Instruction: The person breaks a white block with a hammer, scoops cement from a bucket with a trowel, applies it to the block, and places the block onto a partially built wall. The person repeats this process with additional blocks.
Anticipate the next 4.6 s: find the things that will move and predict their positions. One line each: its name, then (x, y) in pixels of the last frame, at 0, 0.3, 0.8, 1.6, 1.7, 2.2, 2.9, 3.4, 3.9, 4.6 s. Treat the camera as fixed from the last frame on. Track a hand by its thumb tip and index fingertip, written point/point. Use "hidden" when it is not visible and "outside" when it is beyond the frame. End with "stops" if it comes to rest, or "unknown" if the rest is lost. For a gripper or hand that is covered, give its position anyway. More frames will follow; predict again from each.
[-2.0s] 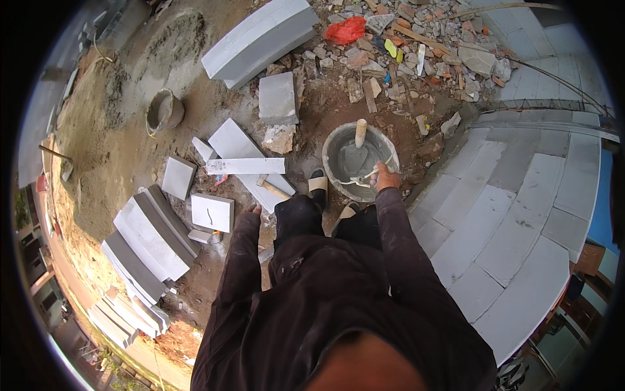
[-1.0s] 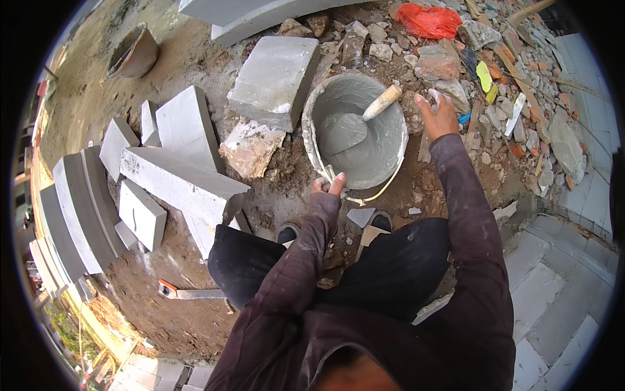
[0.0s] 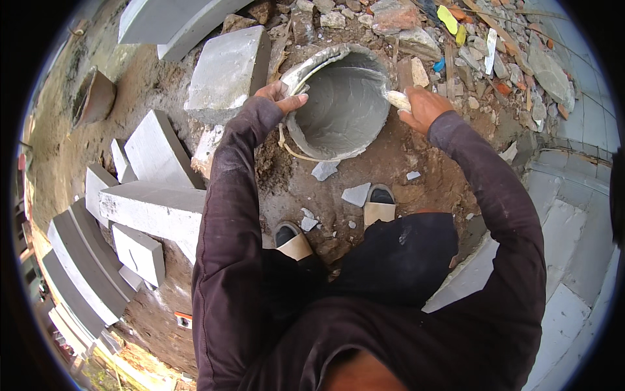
cement bucket with cord handle: (337, 103) (332, 102) (324, 105) (324, 105) (325, 106) (329, 107) (343, 106) (332, 102) stops
trowel with wooden handle: (384, 93) (363, 111) (353, 122) (350, 102) (350, 92) (354, 133) (375, 117) (369, 112) (371, 107) (365, 97)
long white block with broken end: (154, 209) (154, 209) (154, 209) (154, 209) (154, 209) (154, 209) (154, 209) (154, 209) (161, 208) (117, 228)
left hand: (304, 100)/(291, 103) (298, 103)/(288, 105) (280, 109)/(273, 109) (281, 108)/(274, 105) (284, 110)/(277, 107) (294, 110)/(283, 106) (322, 115)/(300, 101) (302, 110)/(279, 99) (141, 196)/(123, 182) (140, 204)/(127, 188)
right hand: (408, 112)/(412, 95) (382, 129)/(385, 118) (378, 141)/(378, 125) (376, 128)/(375, 108) (373, 121)/(372, 99) (380, 146)/(378, 125) (390, 133)/(396, 119) (390, 124)/(391, 107) (394, 117)/(395, 102) (389, 110)/(393, 94)

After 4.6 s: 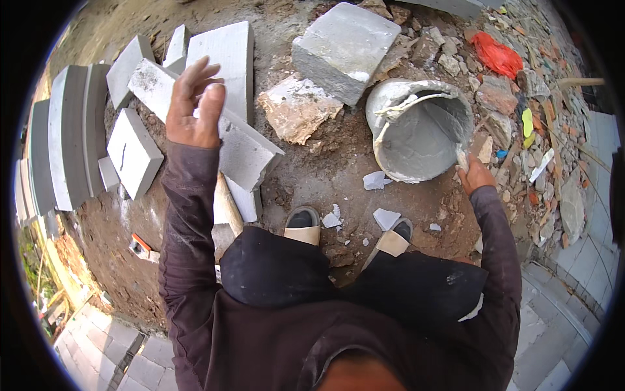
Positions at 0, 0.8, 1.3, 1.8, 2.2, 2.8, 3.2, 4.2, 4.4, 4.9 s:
cement bucket with cord handle: (420, 130) (417, 148) (557, 304) (137, 314) (112, 252) (164, 285) (181, 254) (105, 211) (115, 202) (146, 203)
trowel with wooden handle: (457, 147) (474, 178) (485, 313) outside (79, 148) (204, 102) (199, 70) (145, 247) (135, 243) (210, 96)
left hand: (212, 95)/(202, 68) (451, 123)/(401, 118) unknown
right hand: (461, 167)/(470, 157) (483, 221)/(487, 209) (503, 333)/(499, 308) unknown

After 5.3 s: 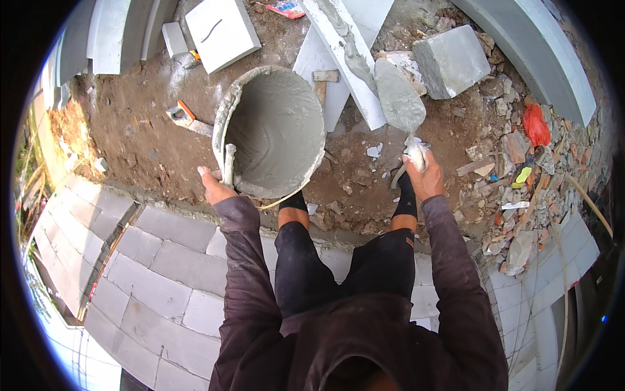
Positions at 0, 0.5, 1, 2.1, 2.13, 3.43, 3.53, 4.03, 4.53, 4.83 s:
cement bucket with cord handle: (270, 132) (276, 151) (295, 150) (302, 155) (301, 155) (263, 147) (263, 146) (277, 118) (275, 98) (254, 138)
trowel with wooden handle: (403, 108) (400, 86) (405, 102) (380, 47) (376, 39) (309, 103) (306, 92) (283, 160) (357, 13) (363, 40)
left hand: (199, 171)/(224, 169) (211, 192)/(233, 190) (227, 194)/(247, 185) (242, 200)/(263, 197) (241, 201)/(262, 197) (208, 157)/(234, 161) (200, 155)/(232, 163) (181, 175)/(219, 168) (199, 151)/(227, 145) (202, 180)/(226, 179)
right hand: (406, 160)/(418, 149) (439, 103)/(444, 96) (444, 132)/(449, 118) (427, 68)/(433, 50) (423, 61)/(431, 43) (353, 116)/(352, 103) (332, 115)/(327, 107) (330, 185)/(334, 169) (378, 67)/(387, 60) (372, 85)/(389, 76)

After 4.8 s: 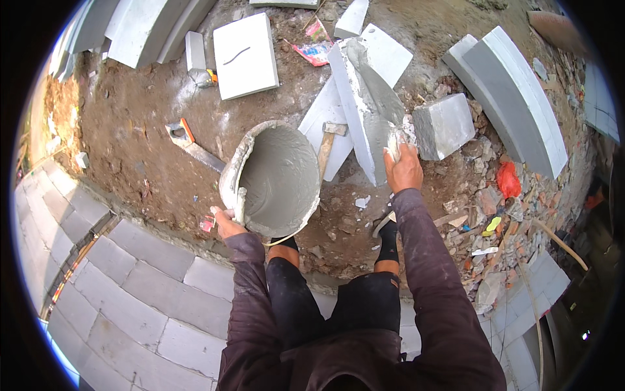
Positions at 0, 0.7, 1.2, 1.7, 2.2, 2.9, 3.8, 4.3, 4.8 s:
cement bucket with cord handle: (272, 179) (279, 190) (290, 187) (264, 162) (231, 158) (236, 157) stops
trowel with wooden handle: (387, 108) (398, 94) (400, 127) (400, 90) (397, 116) (401, 161) (320, 190) (252, 162) (252, 162)
left hand: (212, 211)/(235, 214) (221, 231)/(243, 230) (228, 226)/(248, 222) (201, 206)/(220, 197) (200, 211)/(217, 207) (244, 244)/(236, 239) (299, 266)/(284, 256) (279, 263)/(265, 254) (290, 265)/(277, 256)
right hand: (388, 149)/(401, 142) (432, 108)/(439, 105) (438, 147)/(440, 132) (435, 106)/(440, 109) (426, 138)/(431, 131) (433, 175)/(437, 173) (342, 221)/(346, 211) (324, 196)/(348, 187) (366, 176)/(394, 162)

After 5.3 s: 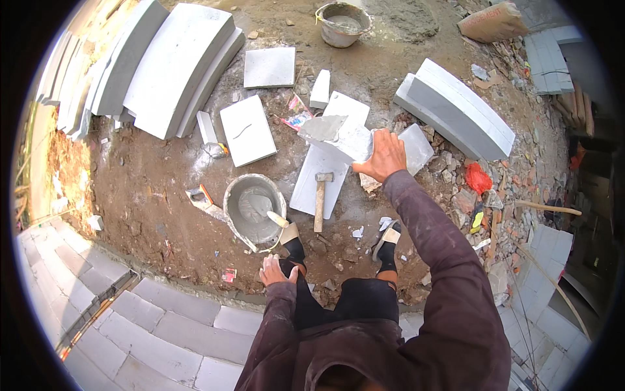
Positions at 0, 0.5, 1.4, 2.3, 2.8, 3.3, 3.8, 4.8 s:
long white block with broken end: (337, 138) (476, 313) (553, 349) hidden hidden hidden outside outside
left hand: (297, 269)/(274, 255) (437, 325)/(466, 264) unknown
right hand: (361, 165)/(379, 144) (481, 338)/(504, 308) (531, 363)/(528, 356) outside unknown

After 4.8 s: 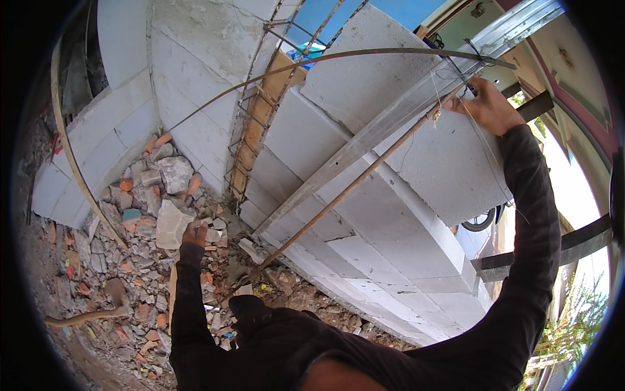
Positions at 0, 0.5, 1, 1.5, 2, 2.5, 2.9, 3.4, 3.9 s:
long white block with broken end: (410, 117) (410, 121) (439, 141) (417, 143) (413, 143) (413, 149) stops
left hand: (204, 225)/(201, 224) (217, 192)/(214, 187) (287, 104)/(275, 88) (294, 104)/(269, 81) (283, 102)/(263, 83) (275, 91)/(261, 82) (276, 88)/(260, 83) (277, 88)/(253, 82) (278, 89)/(251, 80)
right hand: (449, 103)/(458, 85) (459, 106)/(462, 86) (482, 316)/(478, 258) (427, 222)/(450, 188) (426, 225)/(452, 189) (428, 227)/(453, 189) (429, 227)/(451, 190) stops

